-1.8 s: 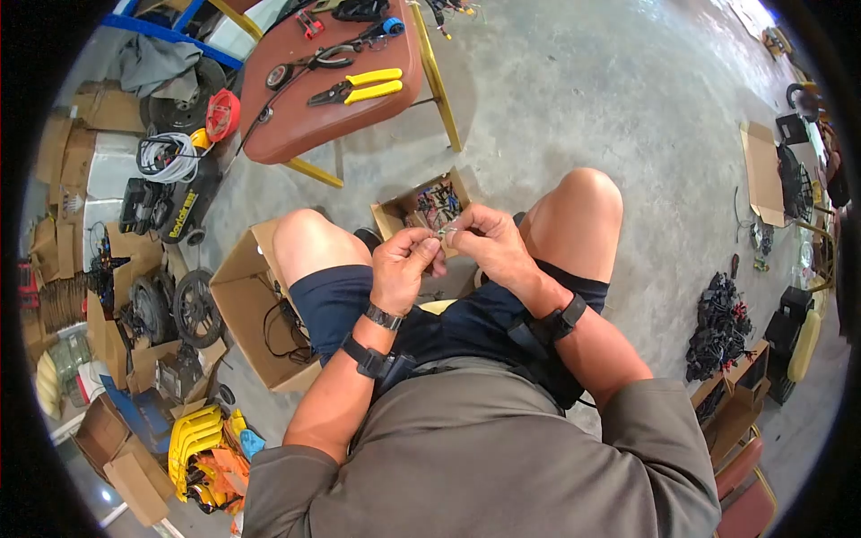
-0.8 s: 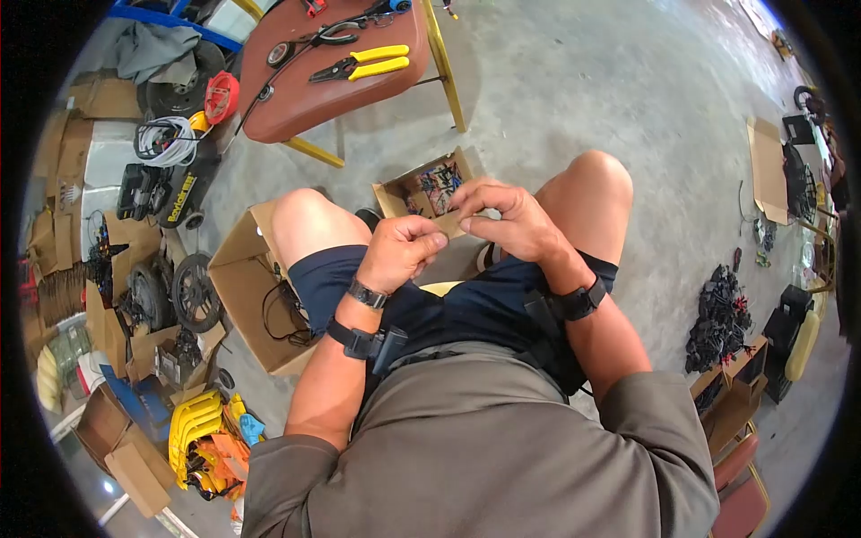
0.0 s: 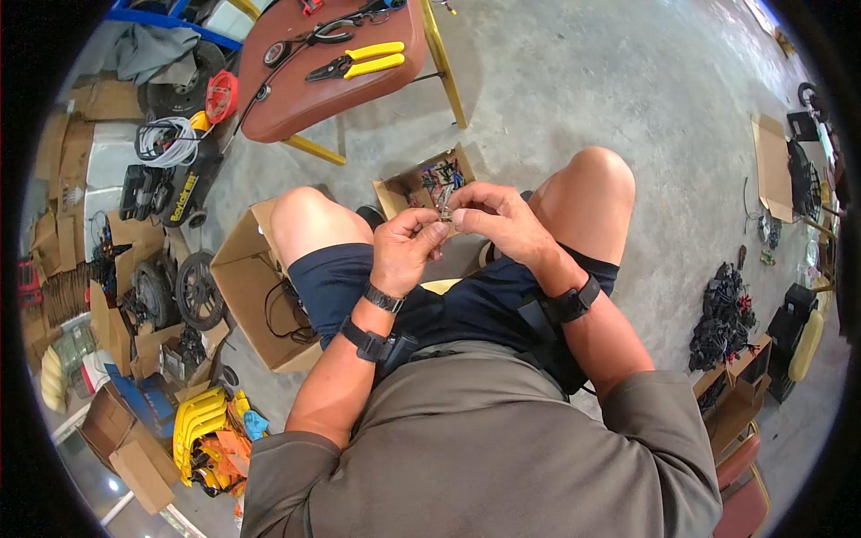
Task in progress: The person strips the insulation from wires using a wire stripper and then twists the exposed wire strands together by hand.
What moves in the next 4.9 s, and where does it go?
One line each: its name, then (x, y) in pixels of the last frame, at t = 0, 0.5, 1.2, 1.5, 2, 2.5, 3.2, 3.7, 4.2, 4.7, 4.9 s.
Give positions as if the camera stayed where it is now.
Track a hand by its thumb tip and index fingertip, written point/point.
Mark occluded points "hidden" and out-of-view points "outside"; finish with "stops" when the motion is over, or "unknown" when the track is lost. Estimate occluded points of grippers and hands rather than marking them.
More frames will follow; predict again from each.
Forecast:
short black cable with stripped wire ends: (445, 219) (449, 240) (443, 230) (437, 228) (442, 228) (441, 234) (426, 230) (424, 240) (427, 242) (400, 196) (381, 136)
left hand: (444, 224)/(443, 224) (447, 245)/(446, 242) (444, 235)/(443, 235) (435, 230)/(437, 226) (436, 235)/(438, 227) (436, 242)/(436, 233) (420, 240)/(423, 233) (417, 246)/(422, 237) (421, 248)/(425, 240) (390, 203)/(397, 197) (374, 140)/(381, 133)
right hand: (458, 216)/(452, 212) (479, 190)/(480, 184) (475, 180)/(466, 196) (456, 223)/(451, 226) (462, 214)/(460, 215) (462, 219)/(462, 220) (443, 218)/(447, 218) (440, 223)/(444, 225) (448, 227)/(451, 227) (418, 182)/(422, 186) (401, 116)/(407, 124)

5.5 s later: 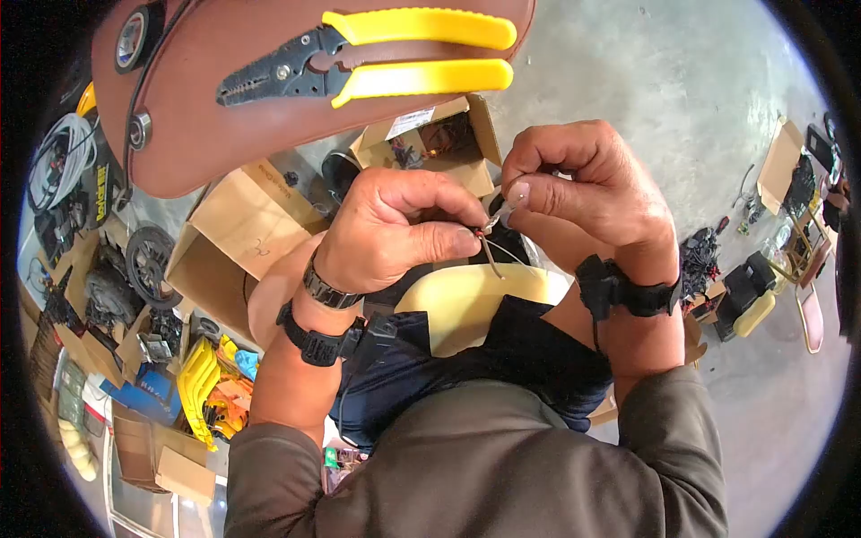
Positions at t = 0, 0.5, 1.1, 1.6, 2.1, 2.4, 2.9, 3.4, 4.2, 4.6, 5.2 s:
short black cable with stripped wire ends: (482, 234) (511, 233) (543, 276) (547, 278) (540, 290) (541, 299) (531, 285) (480, 259) (489, 281) (501, 270) (509, 264)
left hand: (472, 245)/(481, 224) (494, 257)/(501, 226) (521, 272)/(527, 252) (523, 266)/(524, 248) (521, 277)/(527, 258) (532, 301)/(532, 285) (514, 275)/(518, 254) (468, 272)/(470, 253) (480, 286)/(478, 267) (492, 277)/(491, 264) (504, 275)/(502, 266)
right hand: (513, 193)/(521, 195) (542, 215)/(533, 209) (593, 290)/(596, 279) (596, 298)/(597, 291) (588, 308)/(587, 294) (596, 304)/(593, 289) (593, 312)/(585, 293) (574, 249)/(573, 237) (552, 285)/(531, 261) (546, 268)/(539, 257) (564, 246)/(558, 234)

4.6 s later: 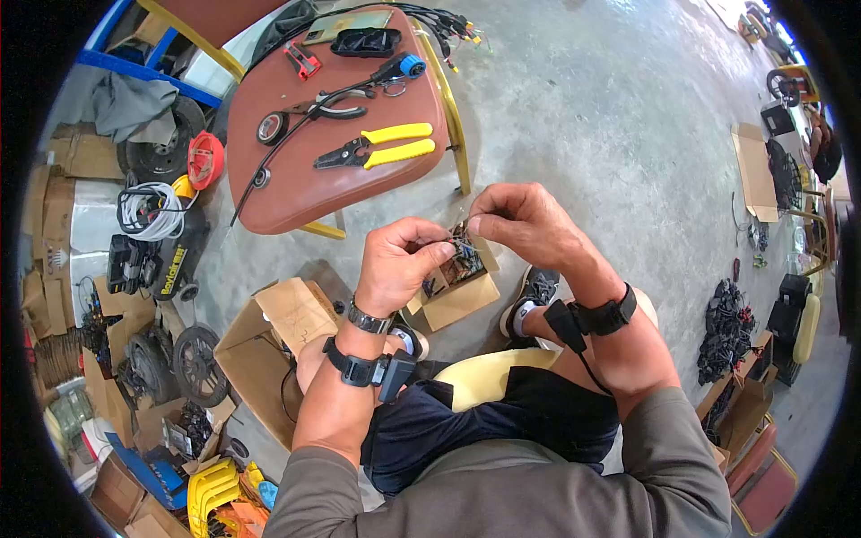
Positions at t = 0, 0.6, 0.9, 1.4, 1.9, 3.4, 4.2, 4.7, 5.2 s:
left hand: (449, 247)/(446, 238) (461, 252)/(457, 244) (457, 249)/(455, 242) (453, 242)/(449, 235) (464, 256)/(460, 250) (455, 250)/(454, 245) (456, 245)/(460, 251) (450, 239)/(458, 241) (452, 235)/(462, 233)
right hand: (476, 225)/(475, 228) (488, 217)/(484, 214) (488, 220)/(486, 218) (477, 233)/(475, 228) (488, 222)/(486, 221) (469, 226)/(465, 222) (477, 213)/(475, 214) (481, 210)/(476, 206) (479, 219)/(475, 217)

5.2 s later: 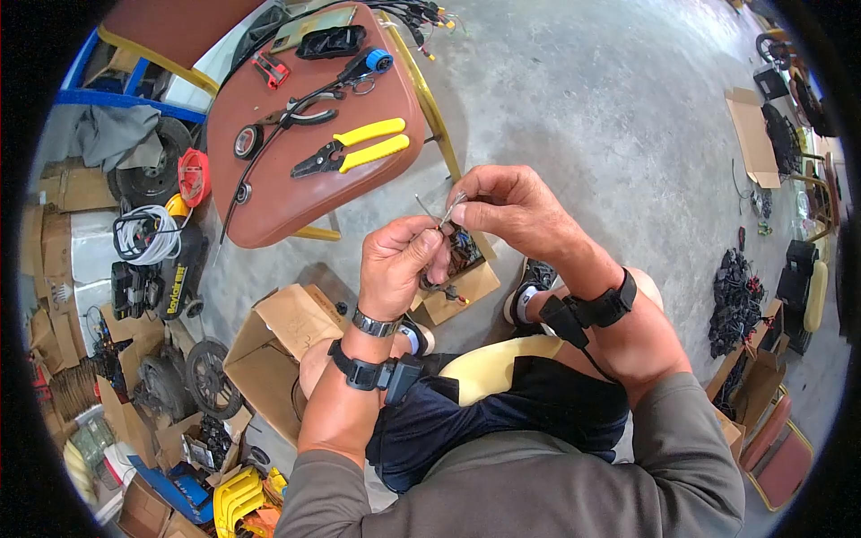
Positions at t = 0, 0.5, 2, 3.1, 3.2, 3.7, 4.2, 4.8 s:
left hand: (432, 234)/(444, 231) (449, 243)/(450, 235) (437, 236)/(446, 236) (446, 232)/(456, 239) (450, 236)/(455, 241) (457, 241)/(452, 232) (434, 226)/(444, 228) (448, 233)/(452, 229)
right hand: (458, 215)/(454, 213) (466, 216)/(463, 213) (465, 219)/(456, 213) (471, 210)/(477, 216) (472, 210)/(483, 220) (477, 200)/(490, 214) (477, 215)/(464, 201) (474, 221)/(472, 216)

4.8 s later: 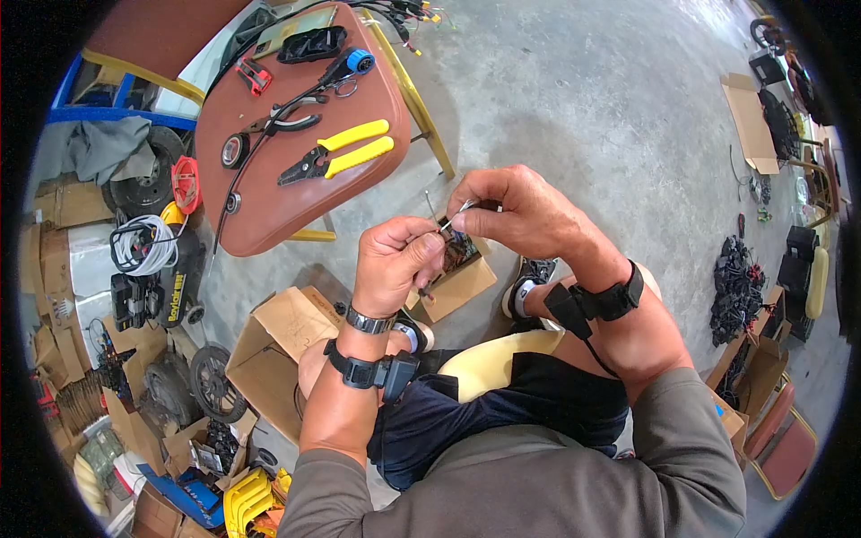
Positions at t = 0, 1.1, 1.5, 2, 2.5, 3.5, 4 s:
short black cable with stripped wire ends: (440, 231) (428, 223) (438, 235) (426, 220) (429, 221) (434, 219) (438, 201)
left hand: (436, 237)/(440, 233) (420, 226)/(432, 226) (427, 241)/(438, 236) (417, 224)/(432, 223) (421, 226)/(431, 222) (425, 220)/(437, 223) (431, 205)/(439, 205)
right hand: (462, 225)/(459, 219) (459, 207)/(455, 203) (466, 216)/(457, 215) (461, 216)/(456, 212) (452, 219)/(447, 223) (454, 207)/(439, 182) (465, 188)/(441, 160)

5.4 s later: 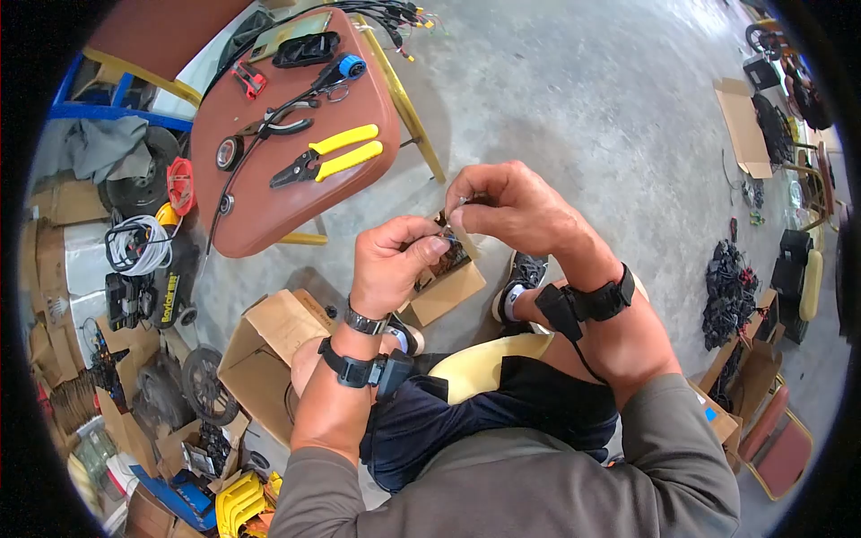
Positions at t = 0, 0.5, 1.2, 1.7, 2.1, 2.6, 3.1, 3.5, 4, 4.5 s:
left hand: (441, 243)/(439, 234) (440, 253)/(434, 247) (432, 254)/(431, 259) (440, 233)/(435, 230) (449, 234)/(443, 229) (452, 234)/(444, 229) (449, 232)/(441, 228) (447, 236)/(441, 231) (447, 235)/(442, 233) (452, 248)/(445, 247)
right hand: (459, 218)/(456, 217) (453, 233)/(451, 230) (451, 244)/(444, 236) (461, 220)/(456, 216) (457, 210)/(461, 212) (461, 206)/(459, 208) (464, 212)/(467, 215) (467, 213)/(464, 216) (466, 206)/(469, 199) (468, 210)/(469, 202)

